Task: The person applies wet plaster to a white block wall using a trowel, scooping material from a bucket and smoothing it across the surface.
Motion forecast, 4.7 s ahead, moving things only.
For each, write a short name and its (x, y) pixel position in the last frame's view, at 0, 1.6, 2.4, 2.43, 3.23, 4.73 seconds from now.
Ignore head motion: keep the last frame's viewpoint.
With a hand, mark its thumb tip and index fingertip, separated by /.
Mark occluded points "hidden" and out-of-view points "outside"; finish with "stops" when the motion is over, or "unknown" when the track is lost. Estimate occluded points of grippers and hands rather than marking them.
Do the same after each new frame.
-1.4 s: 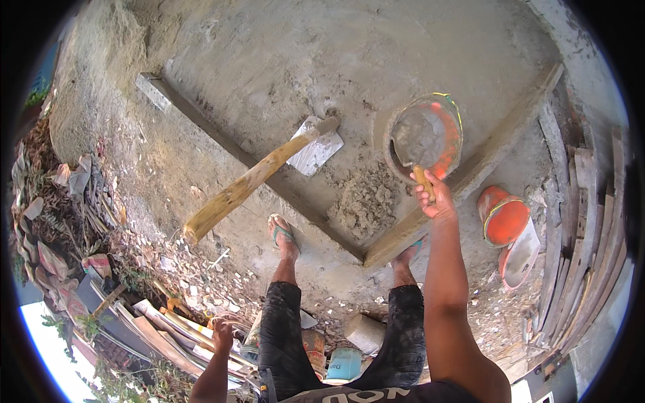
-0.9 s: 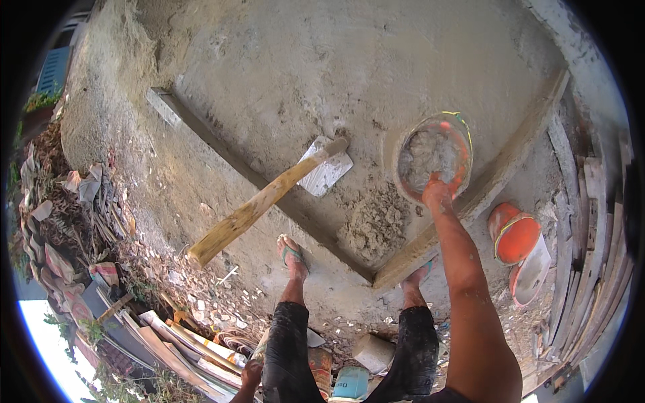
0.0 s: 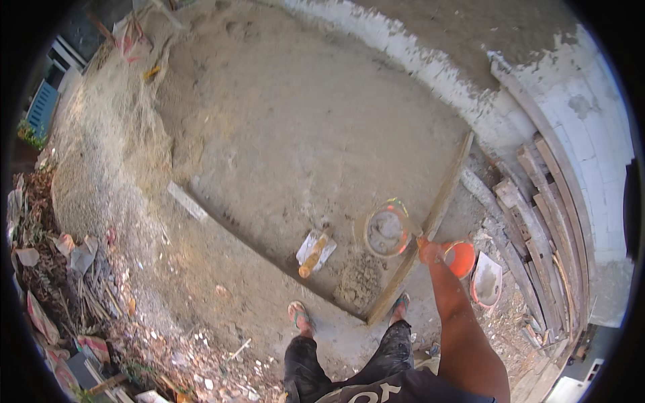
wooden-handled trowel: (413, 231) (370, 224) (391, 257) (385, 252) (395, 234) (386, 238)
left hand: (275, 393)/(268, 389) (278, 72)/(277, 74) (293, 110)/(291, 110) (298, 117)/(296, 117) (340, 147)/(336, 147) (348, 149)/(344, 151)
right hand: (425, 249)/(428, 244) (348, 223)/(349, 229) (382, 248)/(379, 252) (379, 250)/(377, 254) (387, 228)/(382, 236) (381, 236)/(377, 241)

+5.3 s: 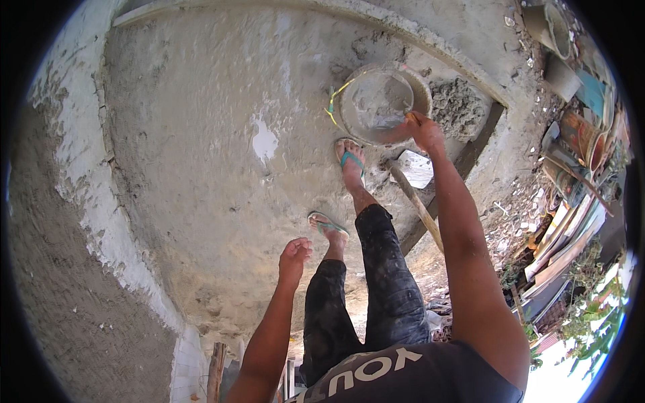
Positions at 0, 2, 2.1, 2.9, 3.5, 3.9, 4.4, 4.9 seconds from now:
wooden-handled trowel: (402, 106) (409, 119) (413, 126) (385, 115) (387, 128) (339, 81) stops
plaster-coated orange mixing bucket: (384, 105) (384, 105) (384, 105) (386, 102) (401, 91) (326, 50) (296, 53) (296, 53)
bright orange bucket with yellow handle: outside outside outside outside outside outside outside (350, 1)
left hand: (305, 244)/(306, 240) (322, 183)/(324, 181) (322, 177)/(323, 175) (341, 109)/(328, 103) (401, 91)/(391, 107) (332, 64)/(332, 83) (256, 80)/(253, 82) (305, 34)/(316, 33)
right hand: (404, 123)/(407, 125) (409, 136)/(414, 134) (407, 142)/(412, 141) (394, 141)/(397, 134) (404, 147)/(412, 128) (438, 25)/(431, 33) outside (406, 27)/outside

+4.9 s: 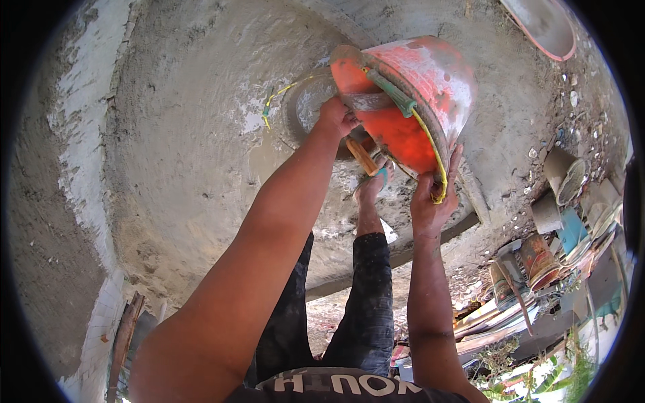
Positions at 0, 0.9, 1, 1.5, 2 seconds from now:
wooden-handled trowel: (352, 147) (348, 138) (351, 136) (372, 126) (348, 134)
bright orange bucket with yellow handle: (405, 106) (471, 80) stops
left hand: (343, 92)/(353, 94) (244, 243)/(241, 242) (254, 262)/(254, 261) (284, 300)/(285, 297) (288, 303)/(290, 300)
right hand: (434, 172)/(460, 150) (351, 148)/(370, 140) (351, 150)/(363, 144) (366, 139)/(375, 130) (353, 148)/(361, 149)

